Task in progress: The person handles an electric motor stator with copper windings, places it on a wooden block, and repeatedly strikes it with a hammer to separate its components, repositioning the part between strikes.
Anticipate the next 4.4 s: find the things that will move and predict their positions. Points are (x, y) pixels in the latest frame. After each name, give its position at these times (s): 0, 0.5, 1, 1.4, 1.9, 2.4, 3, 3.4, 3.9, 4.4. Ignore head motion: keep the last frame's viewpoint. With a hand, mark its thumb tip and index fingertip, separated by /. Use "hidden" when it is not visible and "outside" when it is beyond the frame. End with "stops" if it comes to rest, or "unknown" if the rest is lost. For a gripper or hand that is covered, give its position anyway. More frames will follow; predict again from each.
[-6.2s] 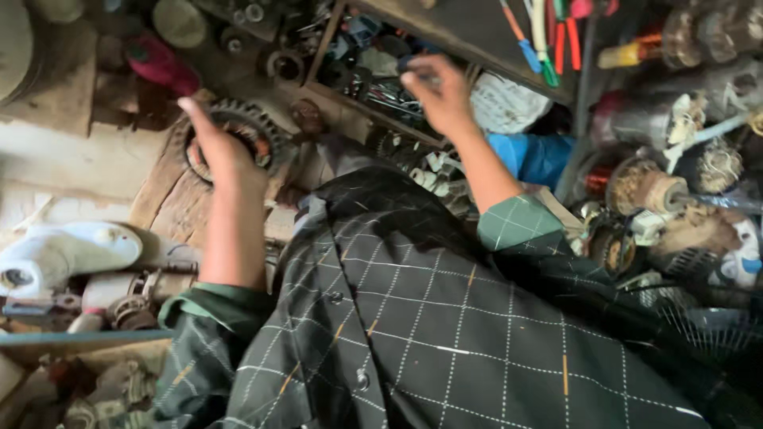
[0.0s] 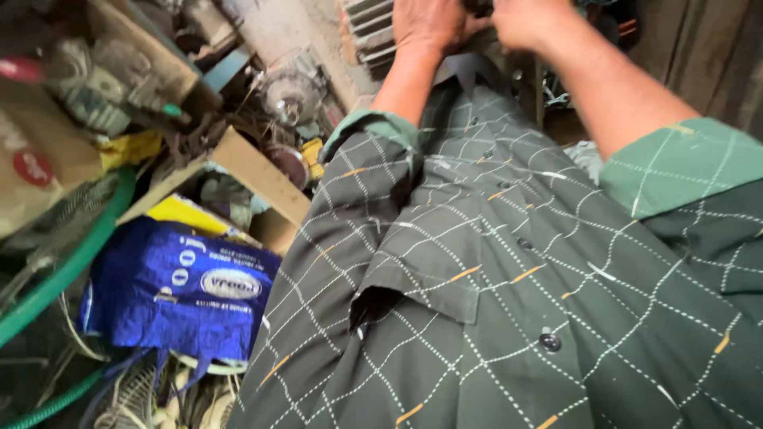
finned motor stator with copper windings: hidden hidden (389, 11) outside outside outside outside outside outside outside
metal T-handle socket wrench: hidden (480, 8) (475, 7) (472, 7) outside outside outside outside outside outside

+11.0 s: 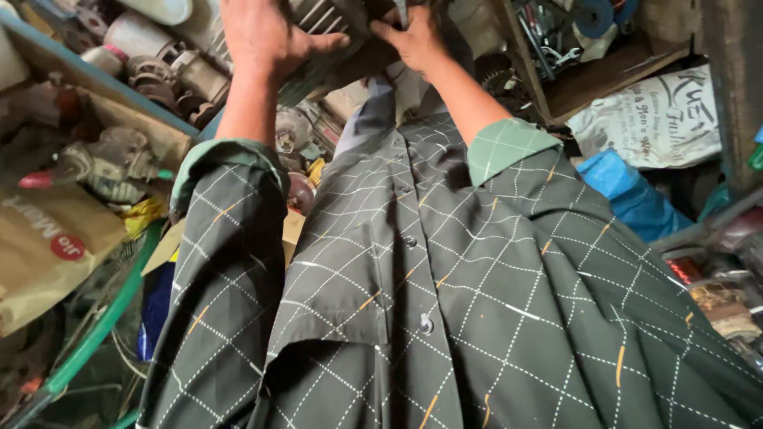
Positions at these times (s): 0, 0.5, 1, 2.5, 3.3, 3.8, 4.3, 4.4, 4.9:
finned motor stator with copper windings: hidden hidden (291, 38) (293, 32) outside stops
metal T-handle socket wrench: (402, 14) (398, 15) (392, 21) hidden outside stops
right hand: (370, 23)/(383, 26) (362, 17)/(368, 12) (356, 23)/(366, 6) unknown

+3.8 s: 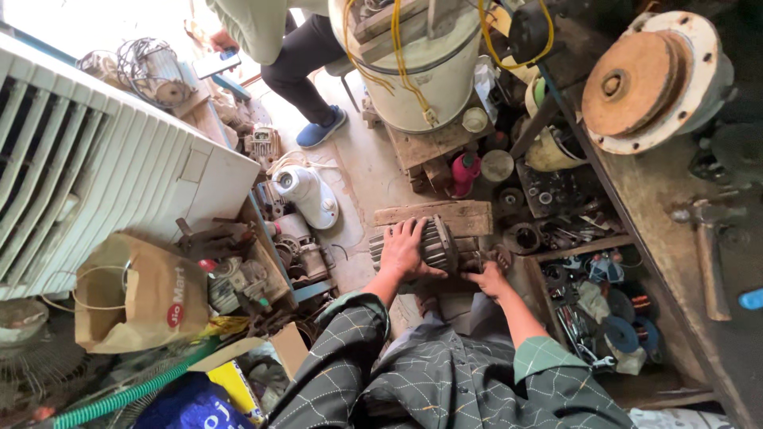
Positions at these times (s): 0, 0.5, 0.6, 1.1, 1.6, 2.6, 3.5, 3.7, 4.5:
finned motor stator with copper windings: (414, 248) (415, 249) (414, 249) (414, 250) (416, 251) (422, 256) (417, 262) (411, 263) (418, 256)
metal T-handle socket wrench: (482, 263) (481, 262) (483, 263) (482, 263) (480, 265) (473, 268) outside (746, 418) (460, 205)
left hand: (444, 279)/(423, 216) (446, 278)/(424, 215) (445, 279)/(423, 215) (445, 279)/(424, 215) (445, 280)/(424, 217) (443, 285)/(425, 223) (435, 281)/(419, 229) (431, 261)/(419, 226) (462, 255)/(428, 225)
right hand: (455, 270)/(456, 265) (459, 269)/(459, 264) (458, 271)/(457, 265) (456, 269)/(457, 264) (458, 272)/(457, 265) (455, 273)/(458, 264) outside (746, 420)/outside (448, 191)/(449, 215)

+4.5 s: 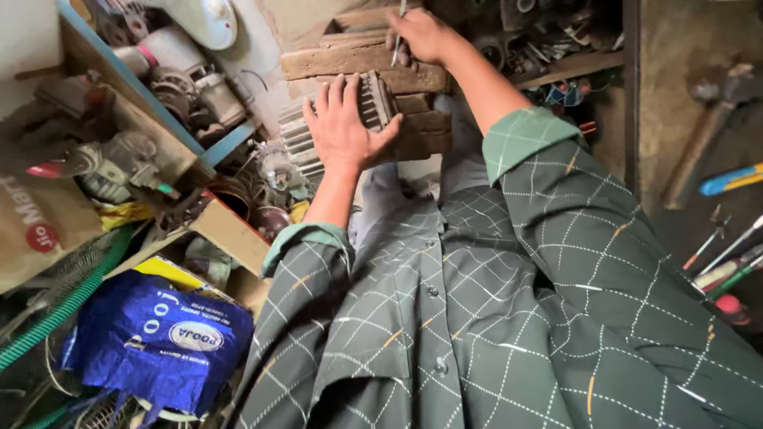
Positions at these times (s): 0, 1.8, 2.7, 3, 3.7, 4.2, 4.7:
metal T-handle socket wrench: (398, 33) (403, 49) (410, 54) (406, 55) (405, 65) stops
right hand: (379, 10)/(381, 49) (372, 48)/(383, 42) (378, 65)/(379, 53) (375, 69)/(376, 55) (374, 69)/(379, 64) stops

